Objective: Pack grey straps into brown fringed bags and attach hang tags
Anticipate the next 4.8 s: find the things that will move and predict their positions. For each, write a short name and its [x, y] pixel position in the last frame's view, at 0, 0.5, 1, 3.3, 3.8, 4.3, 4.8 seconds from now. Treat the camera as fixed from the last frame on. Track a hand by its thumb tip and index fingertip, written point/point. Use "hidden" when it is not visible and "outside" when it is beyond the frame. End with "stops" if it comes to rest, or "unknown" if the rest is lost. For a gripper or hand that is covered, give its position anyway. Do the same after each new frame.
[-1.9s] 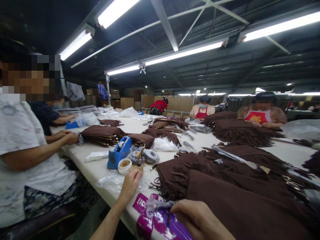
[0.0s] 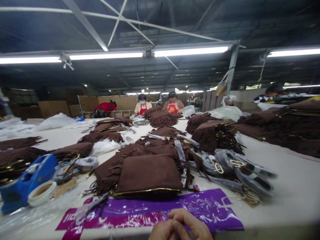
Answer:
brown fringed bag with gold zipper: [149, 175] [149, 170] [147, 170] [153, 158] [163, 156] [157, 164] [149, 174]
coiled grey strap in plastic wrap: hidden hidden hidden [217, 157] [238, 156] [220, 153] [155, 158]

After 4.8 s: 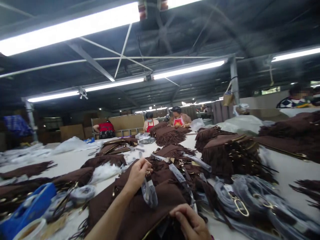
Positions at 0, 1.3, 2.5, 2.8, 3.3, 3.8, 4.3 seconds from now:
brown fringed bag with gold zipper: [145, 213] [140, 200] [137, 226] [138, 224] [139, 226] [143, 227] [142, 228]
coiled grey strap in plastic wrap: [149, 192] [151, 202] [160, 208] [162, 208] [162, 208] [163, 210] [164, 211]
left hand: [152, 162]/[150, 167] [159, 190]/[161, 198] [176, 225]/[180, 239] [175, 228]/outside [176, 230]/[184, 237] [177, 238]/[181, 215] outside/[181, 220]
right hand: [176, 211]/[173, 218] [158, 199]/[161, 212] [184, 200]/[178, 199] [181, 224]/[180, 217] [184, 226]/[183, 223] [183, 233]/[181, 238] [182, 236]/outside

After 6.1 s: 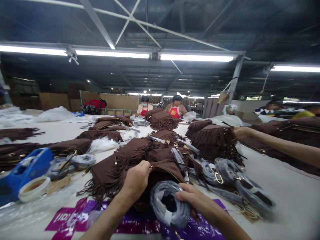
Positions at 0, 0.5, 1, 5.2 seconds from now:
brown fringed bag with gold zipper: [155, 175] [157, 179] [151, 177] [161, 164]
coiled grey strap in plastic wrap: [170, 204] [175, 216] hidden hidden
left hand: [149, 170]/[149, 174] [140, 178]/[146, 179] [143, 192]/[150, 193] unknown
right hand: [175, 195]/[178, 198] [178, 204]/[175, 201] unknown

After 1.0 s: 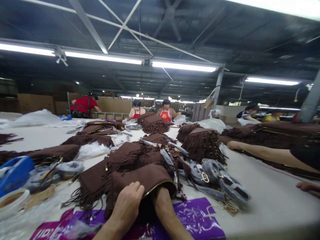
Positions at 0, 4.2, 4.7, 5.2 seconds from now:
brown fringed bag with gold zipper: [142, 182] [153, 168] stops
brown fringed bag with gold zipper: [125, 155] hidden [130, 145] [136, 173]

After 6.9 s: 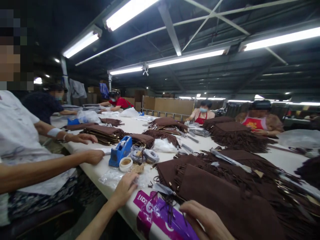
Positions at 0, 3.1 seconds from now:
brown fringed bag with gold zipper: [227, 201] [262, 219]
left hand: [136, 185]/[140, 178] [224, 188]/[222, 191]
right hand: [187, 213]/[178, 216] outside

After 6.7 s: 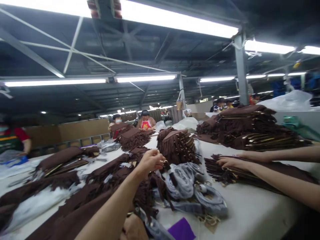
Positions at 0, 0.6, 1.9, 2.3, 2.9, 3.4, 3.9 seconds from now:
brown fringed bag with gold zipper: hidden [95, 230] [84, 235] [84, 235] [86, 233] [82, 235] [81, 233]
coiled grey strap in plastic wrap: [153, 172] [60, 224] [94, 227] [94, 224] [97, 231] [94, 227] [91, 227]
left hand: [164, 157]/[161, 160] [96, 189]/[90, 198] [116, 201]/[117, 208] [119, 211]/[119, 219] [109, 214]/[116, 212] [112, 204]/[116, 209] [118, 211]/[118, 213]

